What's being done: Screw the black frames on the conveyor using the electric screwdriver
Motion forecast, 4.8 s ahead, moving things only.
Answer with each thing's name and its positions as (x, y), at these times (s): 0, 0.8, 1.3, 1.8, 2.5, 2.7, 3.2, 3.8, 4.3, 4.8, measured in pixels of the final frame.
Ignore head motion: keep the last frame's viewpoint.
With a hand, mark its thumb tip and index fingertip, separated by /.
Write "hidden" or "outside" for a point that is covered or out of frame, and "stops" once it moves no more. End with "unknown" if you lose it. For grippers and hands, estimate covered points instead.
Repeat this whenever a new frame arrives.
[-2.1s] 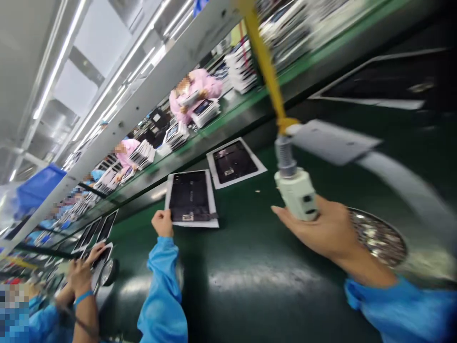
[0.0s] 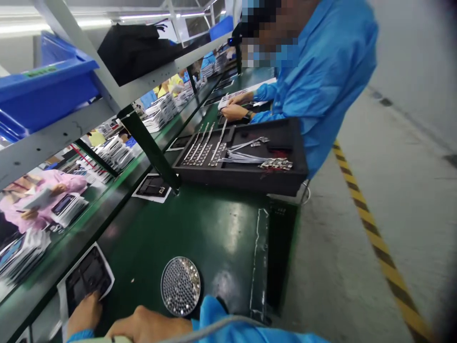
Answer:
white electric screwdriver: hidden hidden (133, 305) (169, 251) (168, 246) (167, 246) (166, 250) stops
black frame on white sheet: (87, 279) outside outside outside stops
left hand: (94, 305)/(100, 300) outside outside outside outside outside outside outside outside outside

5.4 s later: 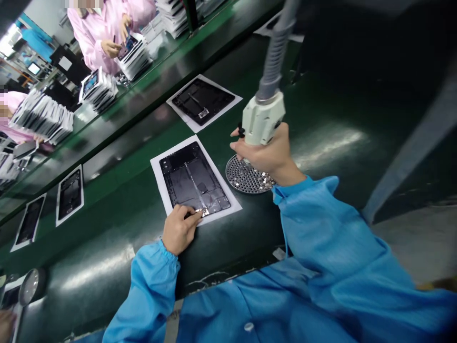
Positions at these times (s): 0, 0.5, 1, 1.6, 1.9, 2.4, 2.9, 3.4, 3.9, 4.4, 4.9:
white electric screwdriver: (261, 122) (217, 169) (216, 175) (265, 137) (261, 136) (246, 142) (245, 143) (225, 160) (210, 172) (201, 173) (194, 173)
small circuit board with ribbon cable: (203, 212) (202, 201) stops
left hand: (200, 217)/(203, 212) (205, 207)/(210, 204) (208, 208)/(213, 205) (207, 208)/(212, 206) (205, 208)/(208, 206) (205, 208)/(205, 207) (205, 207)/(203, 206) (207, 205)/(205, 197) stops
right hand: (231, 145)/(235, 139) (191, 188)/(192, 180) (191, 194)/(193, 184) (220, 162)/(226, 153) (223, 158)/(226, 149) (215, 163)/(218, 154) (214, 164)/(217, 156) (192, 181)/(195, 173) (185, 193)/(188, 182) (178, 197)/(182, 187) (174, 196)/(178, 186)

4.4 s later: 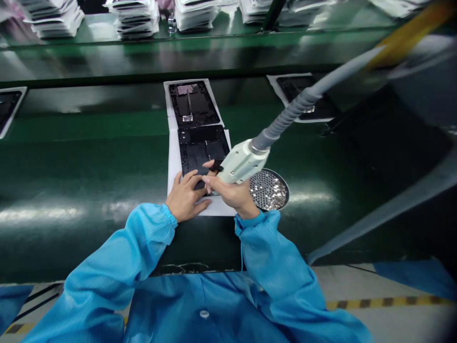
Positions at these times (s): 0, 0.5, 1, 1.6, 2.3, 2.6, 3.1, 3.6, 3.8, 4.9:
white electric screwdriver: (241, 164) (233, 160) (258, 159) (259, 163) (280, 166) (273, 166) (254, 162) (246, 163) (243, 162) (275, 150)
black frame on white sheet: (204, 159) (204, 159) (204, 159) (204, 159) (215, 169) (226, 166) (107, 85) (122, 82) (157, 67) (157, 67)
black frame on white sheet: (193, 104) (193, 104) (193, 104) (193, 104) (193, 104) (193, 104) (193, 104) (193, 104) (143, 104) (198, 164)
small circuit board with ribbon cable: (215, 193) (215, 193) (215, 193) (215, 193) (215, 193) (196, 199) (89, 121) hidden hidden hidden
small circuit board with ribbon cable: (188, 118) (188, 118) (188, 118) (188, 118) (188, 118) (188, 118) hidden hidden hidden (189, 178)
left hand: (209, 201)/(208, 191) (209, 200)/(208, 190) (209, 200)/(209, 189) (208, 200)/(210, 187) (174, 189)/(164, 196) (158, 179)/(150, 188) (43, 98)/(40, 106) (102, 133)/(103, 133) (135, 129)/(137, 130) (209, 200)/(213, 197)
right hand: (201, 176)/(206, 168) (199, 174)/(203, 166) (215, 168)/(221, 159) (214, 172)/(219, 161) (232, 171)/(234, 164) (233, 171)/(230, 161) (232, 167)/(231, 166) (227, 168)/(226, 168) (225, 168)/(227, 170) (251, 156)/(252, 160)

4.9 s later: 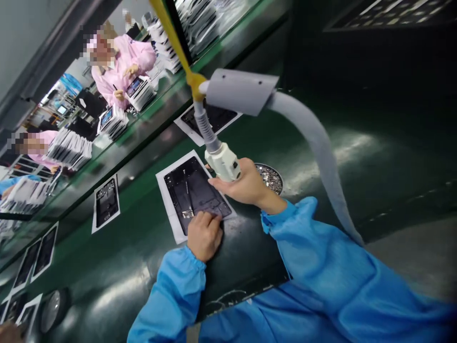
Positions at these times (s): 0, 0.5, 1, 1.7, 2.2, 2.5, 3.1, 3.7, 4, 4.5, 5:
white electric screwdriver: (224, 164) (256, 140) (241, 150) (233, 153) (234, 154) (235, 154) (242, 158) (214, 199) (219, 218) (263, 156) (251, 149)
small circuit board with ribbon cable: (187, 213) (192, 215) (198, 213) (207, 215) (210, 218) (211, 221) (212, 224) (213, 225) (213, 225) (213, 226) (213, 222)
left hand: (218, 222)/(221, 217) (220, 224)/(226, 220) (199, 218)/(198, 213) (207, 221)/(205, 213) (205, 220)/(207, 220) (207, 222)/(209, 224) (217, 223)/(208, 224) unknown
right hand: (210, 179)/(214, 179) (226, 162)/(229, 155) (217, 171)/(219, 164) (217, 173)/(218, 167) (216, 173)/(220, 170) (217, 173)/(220, 170) (210, 183)/(212, 175) (190, 223)/(196, 215) (194, 231)/(199, 226) (221, 181)/(230, 174) (222, 170)/(222, 162)

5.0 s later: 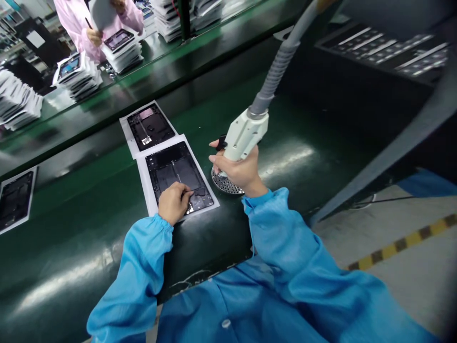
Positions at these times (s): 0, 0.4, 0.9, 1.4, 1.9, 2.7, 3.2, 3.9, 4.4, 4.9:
white electric screwdriver: (243, 137) (239, 134) (236, 135) (225, 132) (229, 127) (187, 175) (189, 179) (194, 181) (200, 186) (209, 154)
left hand: (191, 193)/(190, 193) (191, 191)/(191, 193) (187, 189)/(188, 192) (179, 181)/(178, 178) (183, 183)/(179, 173) (186, 182)/(185, 175) (188, 181)/(186, 176) (186, 183)/(186, 175) (186, 182)/(184, 172) (182, 180)/(181, 174)
right hand: (210, 155)/(212, 148) (208, 153)/(211, 147) (206, 155)/(208, 150) (200, 156)/(203, 151) (195, 159)/(201, 145) (159, 207)/(180, 214) (161, 212)/(180, 214) (164, 213)/(178, 216) (170, 216)/(177, 219) (184, 185)/(183, 168)

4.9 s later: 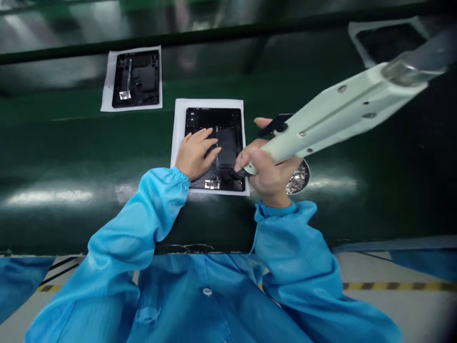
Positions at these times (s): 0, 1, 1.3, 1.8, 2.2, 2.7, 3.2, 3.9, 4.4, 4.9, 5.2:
white electric screwdriver: (328, 116) (288, 116) (262, 118) (247, 107) (256, 103) (321, 103) (374, 99) (358, 100) (331, 103) (319, 105) (319, 104)
black frame on white sheet: (214, 149) (197, 132) (175, 67) (165, 70) stops
black frame on white sheet: (136, 79) (136, 79) (136, 79) (108, 71) (112, 63) (219, 126) (222, 149) (219, 147) stops
small circuit board with ribbon cable: (212, 184) (203, 159) hidden hidden hidden hidden hidden hidden hidden hidden hidden
left hand: (216, 148)/(216, 141) (170, 130)/(158, 132) (165, 61)/(154, 51) (122, 102)/(127, 96) (121, 91)/(127, 87) (206, 165)/(224, 164) (225, 194)/(225, 190) (223, 189)/(223, 187) (225, 187)/(224, 183) (202, 177)/(196, 168) (202, 173)/(197, 168)
right hand: (248, 148)/(253, 127) (256, 136)/(264, 128) (248, 136)/(253, 110) (245, 140)/(248, 102) (250, 132)/(252, 97) (341, 120)/(277, 127) (387, 114)/(311, 112) (375, 112)/(304, 116) (349, 111)/(288, 124) (334, 113)/(283, 123) (336, 114)/(284, 124)

